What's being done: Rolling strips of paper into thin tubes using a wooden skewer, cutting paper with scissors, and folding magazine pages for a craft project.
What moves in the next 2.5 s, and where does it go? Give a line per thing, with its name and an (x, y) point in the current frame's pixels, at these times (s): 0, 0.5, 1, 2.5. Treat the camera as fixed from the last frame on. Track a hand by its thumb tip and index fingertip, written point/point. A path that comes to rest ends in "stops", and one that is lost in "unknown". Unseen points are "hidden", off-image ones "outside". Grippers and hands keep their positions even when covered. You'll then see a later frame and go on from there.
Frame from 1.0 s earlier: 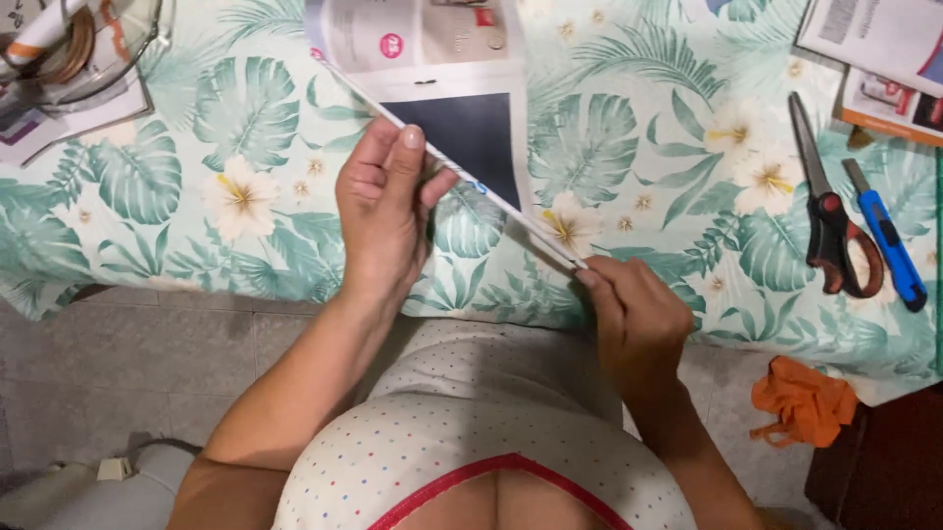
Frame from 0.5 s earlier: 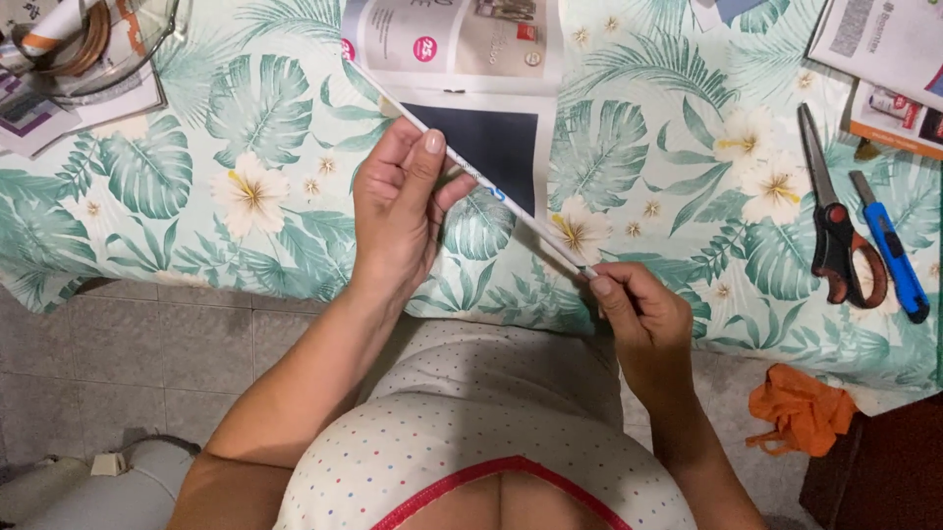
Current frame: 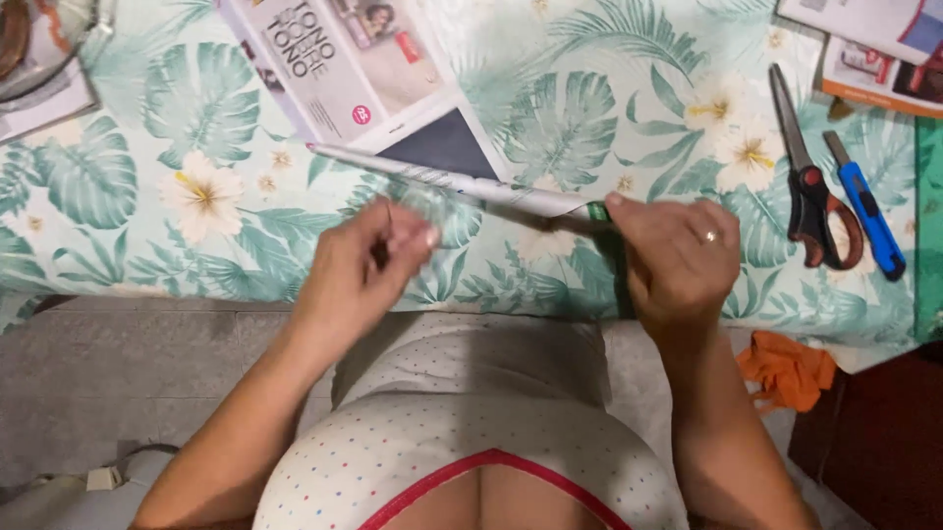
magazine page: (395, 110) (363, 97) (359, 135) (334, 159)
wooden skewer: hidden (668, 178) hidden (436, 184)
left hand: (429, 234)/(417, 235) (399, 167)/(397, 148) (443, 268)/(450, 210) (483, 269)/(441, 182)
right hand: (616, 208)/(600, 200) (753, 168)/(738, 175) (754, 229)/(706, 214) (528, 293)/(539, 313)

